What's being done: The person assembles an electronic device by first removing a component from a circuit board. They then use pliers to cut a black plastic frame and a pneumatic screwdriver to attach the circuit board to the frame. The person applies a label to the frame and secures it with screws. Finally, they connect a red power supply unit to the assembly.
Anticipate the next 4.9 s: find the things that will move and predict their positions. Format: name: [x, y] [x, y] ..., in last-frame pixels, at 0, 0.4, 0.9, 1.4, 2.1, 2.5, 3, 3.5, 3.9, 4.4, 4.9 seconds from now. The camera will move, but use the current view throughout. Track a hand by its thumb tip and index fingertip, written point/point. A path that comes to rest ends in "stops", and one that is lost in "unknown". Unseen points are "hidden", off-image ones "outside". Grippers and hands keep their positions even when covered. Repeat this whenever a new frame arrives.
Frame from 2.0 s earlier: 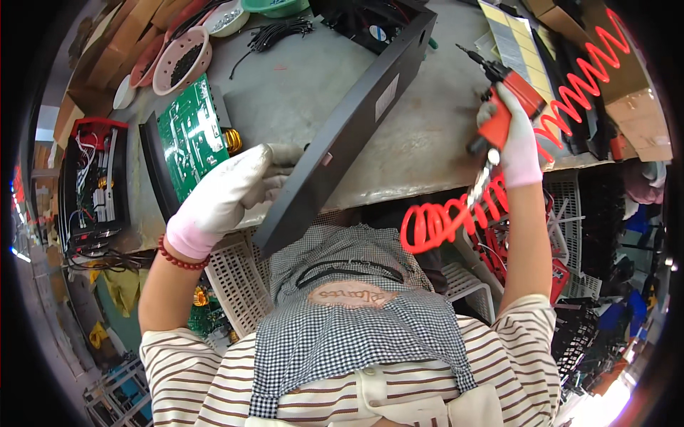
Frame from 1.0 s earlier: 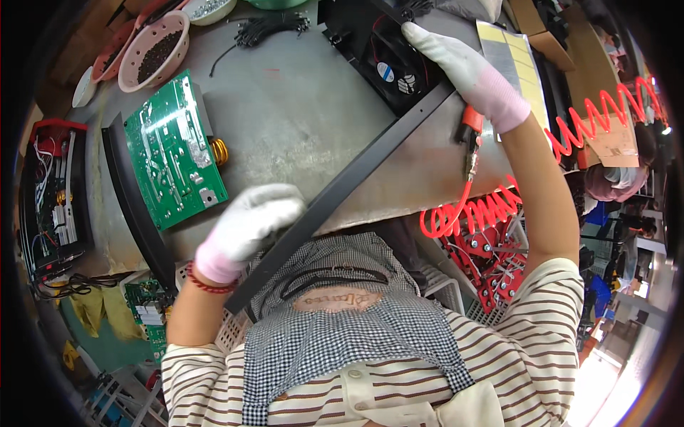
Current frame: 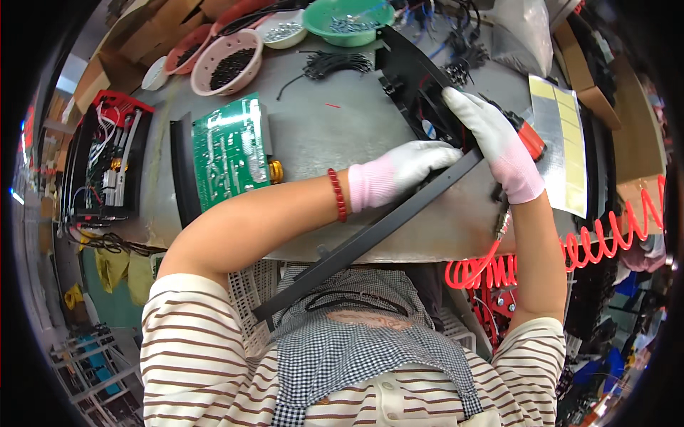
black metal chassis with fan: [417, 192] [387, 211] [471, 200] stops
orange pneumatic screwdriver: [527, 141] [527, 141] [527, 141] [540, 147] [530, 146] [546, 166] [559, 307] [494, 319] [482, 326] [490, 274] [503, 261]
left hand: [458, 160]/[468, 168] [379, 137]/[379, 141] [220, 82]/[223, 67] [219, 64]/[218, 62] [251, 75]/[259, 68] [212, 144]/[238, 148] [287, 187]/[295, 177] [255, 196]/[270, 196] [245, 199]/[271, 199] [210, 231]/[245, 233] [213, 180]/[225, 178]
right hand: [453, 93]/[438, 103] [508, 128]/[496, 113] [476, 172]/[499, 149] [483, 179]/[502, 158] [491, 169]/[514, 163] [515, 172]/[511, 171] [455, 296]/[437, 298] [383, 306]/[370, 286] [373, 313]/[364, 276] [479, 285]/[450, 248] [497, 270]/[477, 215]

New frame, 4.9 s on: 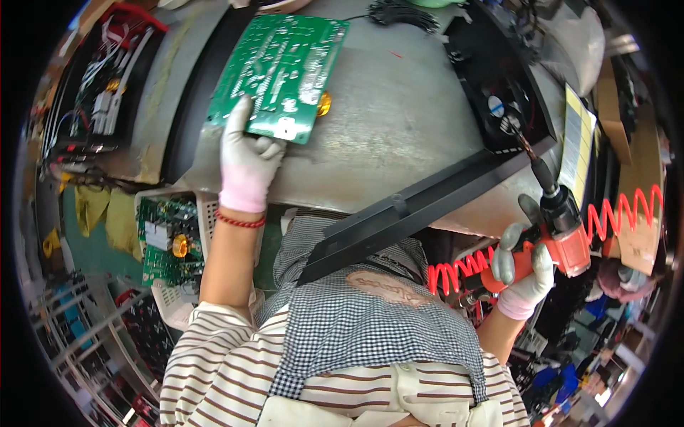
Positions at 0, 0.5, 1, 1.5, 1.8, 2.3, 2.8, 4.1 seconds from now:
black metal chassis with fan: [449, 187] [449, 187] [449, 187] [449, 187] [449, 187] [449, 187] [466, 182] [414, 216]
orange pneumatic screwdriver: [558, 243] [610, 217] [624, 185] [619, 168] [615, 158] [600, 124] [608, 124] [573, 205]
green circuit board with black rail: [280, 77] [446, 93] [463, 105] [464, 107] [452, 108] [442, 111] [445, 115] [438, 120]
small black screw: hidden [537, 109] [521, 132] [515, 142] [516, 139] [515, 134] hidden hidden
left hand: [242, 104]/[256, 104] [273, 97]/[295, 90] [328, 100]/[340, 98] [328, 106]/[342, 103] [338, 106]/[354, 106] [349, 104]/[362, 111] [359, 103]/[373, 105] [352, 143]/[372, 118]
right hand: [544, 251]/[523, 198] [599, 211]/[575, 183] [609, 200]/[598, 187] [610, 178]/[602, 162] [612, 167]/[605, 152] [608, 164]/[602, 148] [623, 149]/[613, 142] [553, 243]/[512, 213]

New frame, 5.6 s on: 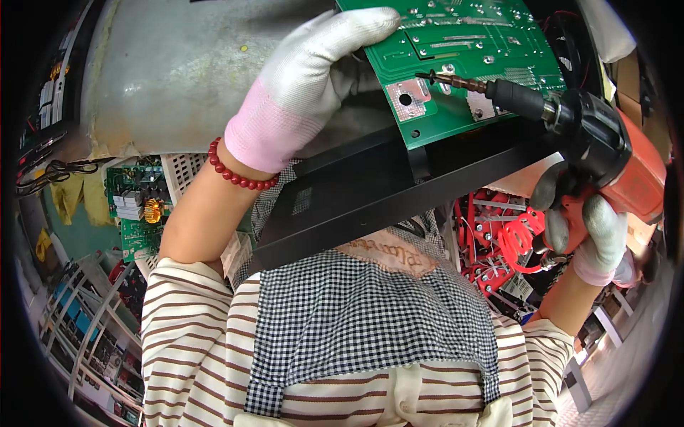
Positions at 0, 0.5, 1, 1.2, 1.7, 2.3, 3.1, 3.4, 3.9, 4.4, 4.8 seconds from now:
black metal chassis with fan: [438, 176] [438, 176] [438, 176] [438, 176] [438, 176] [434, 161] [484, 187] [463, 179] [487, 139] [469, 91] [465, 85]
orange pneumatic screwdriver: [611, 165] [628, 183] [637, 182] [640, 184] [649, 172] [643, 145] [654, 242] [643, 226] hidden [574, 184] [548, 151]
green circuit board with black rail: [465, 59] [463, 53] [473, 47] [472, 38] [483, 37] [465, 27] [496, 39] [477, 36] [464, 30] [456, 46] [431, 32]
small black screw: [425, 76] [440, 128] [435, 133] [434, 129] [434, 128] [429, 131] [514, 205] [512, 220] [417, 151] hidden hidden
left hand: [378, 13]/[409, 16] [399, 6]/outside [413, 5]/outside outside [422, 5]/outside [405, 16]/[421, 10] [468, 38]/[460, 6] [446, 42]/[446, 20] [385, 31]/[405, 1] [383, 89]/[391, 60] [314, 116]/[307, 52]
right hand: [591, 202]/[568, 157] [591, 231]/[600, 188] [588, 230]/[596, 183] [597, 233]/[605, 188] [596, 239]/[600, 194] [615, 249]/[617, 222] [611, 305]/[645, 236] [620, 275]/[658, 221] unknown

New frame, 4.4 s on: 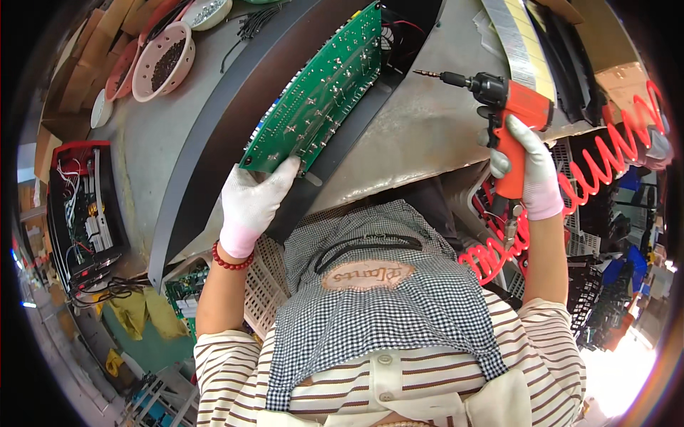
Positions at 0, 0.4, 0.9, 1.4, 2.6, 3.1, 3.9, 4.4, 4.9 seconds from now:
black metal chassis with fan: [358, 117] [359, 113] [359, 93] [359, 93] [359, 93] [359, 93] [359, 93] [359, 93] [366, 107]
orange pneumatic screwdriver: [515, 112] [485, 103] [478, 107] [485, 105] [572, 167] [592, 175] [587, 157] [543, 12] outside
green circuit board with black rail: [321, 98] [305, 101] [318, 90] [318, 90] [318, 90] [318, 90] [318, 90] [310, 98] [323, 107]
left hand: [292, 159]/[291, 137] [272, 195]/[253, 158] [173, 57]/[171, 49] [175, 51]/[167, 55] [351, 90]/[354, 94] [451, 65]/[414, 75] [435, 41]/[397, 63] outside outside
right hand: [515, 119]/[492, 114] [483, 112]/[475, 115] [485, 118]/[472, 121] [483, 119]/[475, 133] [536, 197]/[507, 166] [552, 211]/[509, 162] [571, 192]/[509, 120] [536, 7]/outside [516, 2]/outside

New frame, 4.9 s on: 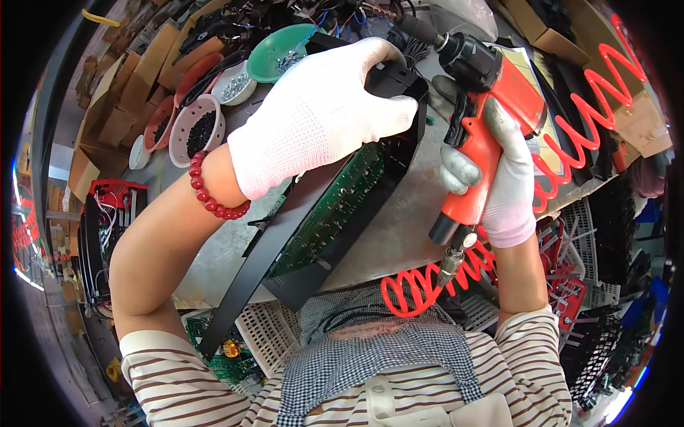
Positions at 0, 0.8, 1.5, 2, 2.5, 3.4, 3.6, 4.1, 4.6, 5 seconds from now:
black metal chassis with fan: [369, 203] [373, 195] [370, 201] [373, 208] [363, 193] [341, 170] stops
orange pneumatic screwdriver: [497, 101] [580, 52] [586, 43] [539, 121] [489, 112] [479, 122] stops
green circuit board with black rail: [329, 208] [334, 202] [337, 203] [336, 207] [337, 171] [336, 127] stops
red panel with white wires: hidden hidden hidden hidden hidden hidden hidden [552, 235] [548, 248] [551, 228]
left hand: [404, 109]/[390, 69] [407, 101]/[377, 66] [411, 101]/[382, 54] [335, 220]/[326, 130] [312, 137]/[311, 74] [298, 207]/[294, 178] [354, 242]/[352, 212] [410, 257]/[390, 220] [401, 252]/[388, 219] unknown
right hand: [497, 100]/[462, 92] [576, 69]/[556, 55] [526, 132]/[523, 90] [525, 119]/[519, 126] [475, 126]/[482, 131] [536, 267]/[532, 264] [542, 250]/[538, 252] [553, 239]/[547, 235] [551, 259]/[549, 253] [556, 236]/[553, 232]

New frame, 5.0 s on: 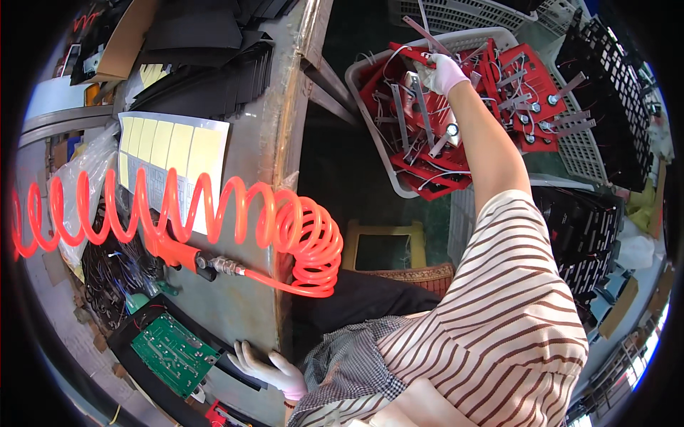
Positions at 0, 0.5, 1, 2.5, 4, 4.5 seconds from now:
red panel with white wires: [415, 56] [392, 67] [417, 131] outside outside outside
right hand: [429, 55]/[422, 56] [430, 84]/[423, 84] [448, 220]/[436, 191] outside unknown

